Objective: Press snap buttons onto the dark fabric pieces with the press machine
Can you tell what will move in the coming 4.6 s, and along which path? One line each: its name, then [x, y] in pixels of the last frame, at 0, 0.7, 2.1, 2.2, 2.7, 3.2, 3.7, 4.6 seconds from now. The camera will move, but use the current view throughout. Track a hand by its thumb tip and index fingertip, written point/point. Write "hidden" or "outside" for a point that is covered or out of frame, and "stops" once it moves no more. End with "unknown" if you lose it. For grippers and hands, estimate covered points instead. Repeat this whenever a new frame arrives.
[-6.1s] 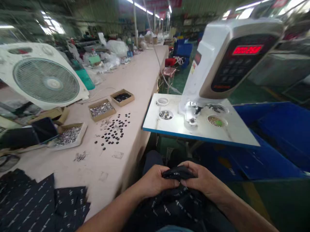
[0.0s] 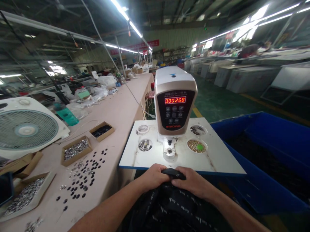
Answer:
dark printed fabric piece: [172, 203] [172, 191] [170, 173] stops
left hand: [172, 180]/[170, 180] [173, 168]/[172, 168] [169, 148]/[167, 150] [169, 148]/[167, 151] [169, 149]/[167, 151] [168, 149]/[167, 151] [170, 149]/[167, 151] [167, 150]/[163, 153]
right hand: [174, 181]/[176, 181] [174, 166]/[176, 171] [172, 144]/[173, 148] [172, 144]/[173, 147] [172, 145]/[172, 147] [172, 145]/[174, 149] stops

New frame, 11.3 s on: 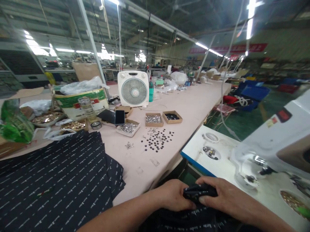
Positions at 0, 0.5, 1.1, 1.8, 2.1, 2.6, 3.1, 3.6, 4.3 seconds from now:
dark printed fabric piece: [191, 218] [157, 202] [165, 189] outside outside outside outside outside outside
black snap button cap: hidden [157, 150] [163, 150] [200, 212] [211, 230] outside outside hidden hidden
left hand: [196, 211]/[187, 205] [197, 218]/[194, 215] [200, 217]/[199, 209] [190, 222]/[194, 223] [201, 229]/outside outside outside outside outside
right hand: [203, 198]/[198, 194] [159, 151]/[158, 153] [165, 150]/[164, 153] [202, 216]/[201, 213] outside/[210, 226] outside/[214, 227] outside/[206, 224] outside outside/[197, 222]

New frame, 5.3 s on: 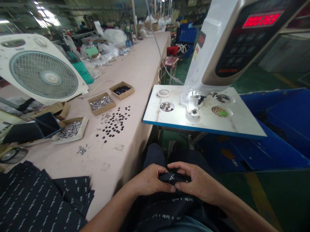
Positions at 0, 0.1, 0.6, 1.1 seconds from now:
right hand: [178, 185]/[167, 168] [177, 184]/[167, 168] [177, 181]/[169, 166] [178, 178]/[170, 166]

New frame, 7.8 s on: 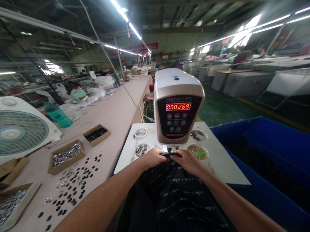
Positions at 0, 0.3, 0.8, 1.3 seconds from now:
right hand: [171, 156]/[173, 160] [170, 152]/[171, 156] [171, 152]/[171, 155] [171, 152]/[171, 152]

